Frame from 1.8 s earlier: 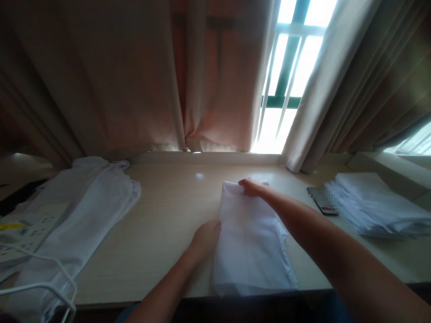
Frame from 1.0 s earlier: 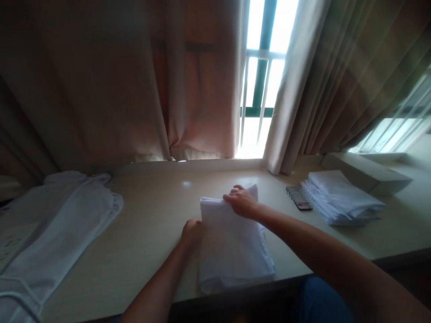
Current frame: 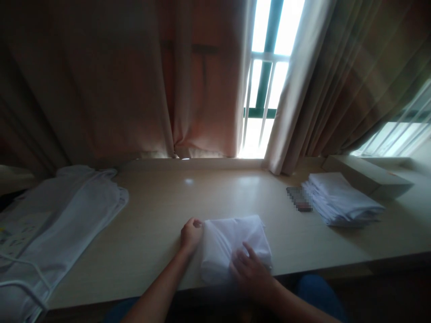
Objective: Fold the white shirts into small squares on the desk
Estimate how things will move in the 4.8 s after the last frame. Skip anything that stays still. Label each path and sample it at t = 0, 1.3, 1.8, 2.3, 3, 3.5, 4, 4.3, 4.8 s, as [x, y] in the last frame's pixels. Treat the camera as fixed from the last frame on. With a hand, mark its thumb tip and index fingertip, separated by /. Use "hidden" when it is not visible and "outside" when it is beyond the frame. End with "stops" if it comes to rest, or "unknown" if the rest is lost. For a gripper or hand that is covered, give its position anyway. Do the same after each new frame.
white shirt: [234, 246] [229, 244] [229, 237] [228, 238] [227, 244] [226, 248] [228, 245] [229, 243] [229, 231]
left hand: [202, 226]/[201, 225] [209, 242]/[209, 247] [211, 209]/[209, 223] [207, 216]/[205, 224] [202, 226]/[196, 228] [221, 233]/[217, 220] [220, 240]/[214, 221] [221, 236]/[215, 218] [223, 226]/[216, 210]
right hand: [236, 268]/[232, 266] [268, 263]/[259, 255] [257, 211]/[257, 222] [254, 214]/[255, 223] [253, 217]/[254, 223] [225, 228]/[226, 216] [234, 228]/[239, 215] [236, 224]/[242, 212] unknown

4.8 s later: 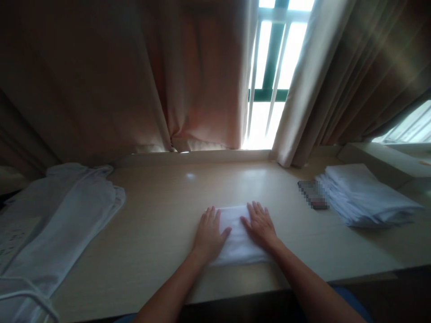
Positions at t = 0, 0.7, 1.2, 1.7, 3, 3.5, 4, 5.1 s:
white shirt: [236, 235] [236, 242] [235, 249] [235, 251] [235, 254] [237, 256] [235, 255] [244, 282]
left hand: [229, 229]/[220, 211] [228, 235]/[220, 216] [229, 244]/[226, 224] [227, 258]/[229, 239] [226, 245]/[231, 229] [227, 242]/[218, 222] [221, 270]/[225, 249] [197, 278]/[204, 260]

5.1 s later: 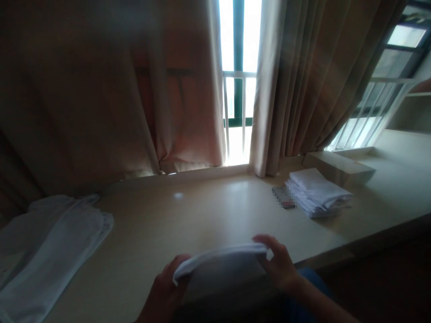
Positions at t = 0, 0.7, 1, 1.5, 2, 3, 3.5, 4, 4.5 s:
white shirt: [222, 267] [219, 252] [217, 251] [221, 250] [221, 247] [221, 253] [222, 252] [222, 247] [220, 241]
left hand: [185, 274]/[191, 260] [209, 243]/[212, 230] [210, 247]/[208, 232] [211, 246]/[207, 231] [211, 244]/[207, 229] [212, 249]/[206, 234] [212, 249]/[205, 234] [212, 244]/[206, 230] [212, 239]/[207, 225]
right hand: [259, 251]/[252, 242] [221, 240]/[218, 226] [220, 242]/[224, 227] unknown

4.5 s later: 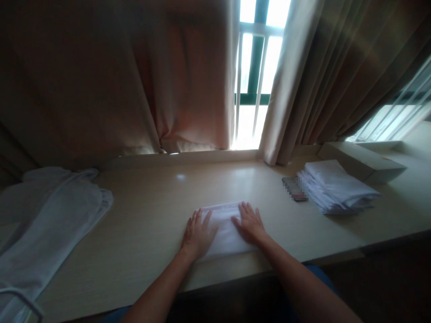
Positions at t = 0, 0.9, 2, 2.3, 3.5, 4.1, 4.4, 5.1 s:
white shirt: [224, 231] [223, 237] [221, 288] [216, 269] [219, 250] [223, 270] [224, 275] [237, 263]
left hand: [216, 227]/[210, 212] [195, 251]/[187, 241] [201, 248]/[203, 252] [193, 240]/[200, 246] [205, 276]/[200, 247] [202, 269]/[201, 247] [201, 270]/[201, 248] [197, 268]/[194, 245]
right hand: [234, 217]/[240, 205] [225, 275]/[223, 244] [246, 259]/[243, 254] [247, 242]/[249, 240] unknown

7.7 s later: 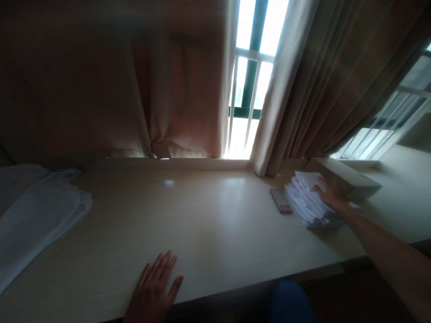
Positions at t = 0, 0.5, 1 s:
white shirt: [321, 188] [317, 191] [308, 189]
right hand: [313, 187]/[316, 180] [294, 184]/[298, 180] [285, 187]/[292, 178]

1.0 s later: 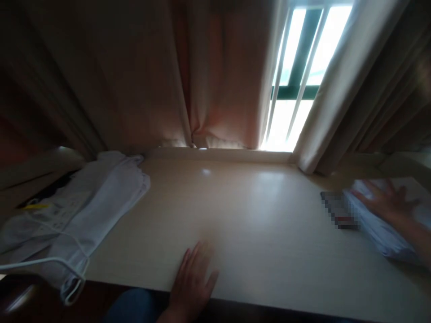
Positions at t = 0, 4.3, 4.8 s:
white power strip: [62, 214] hidden [17, 235]

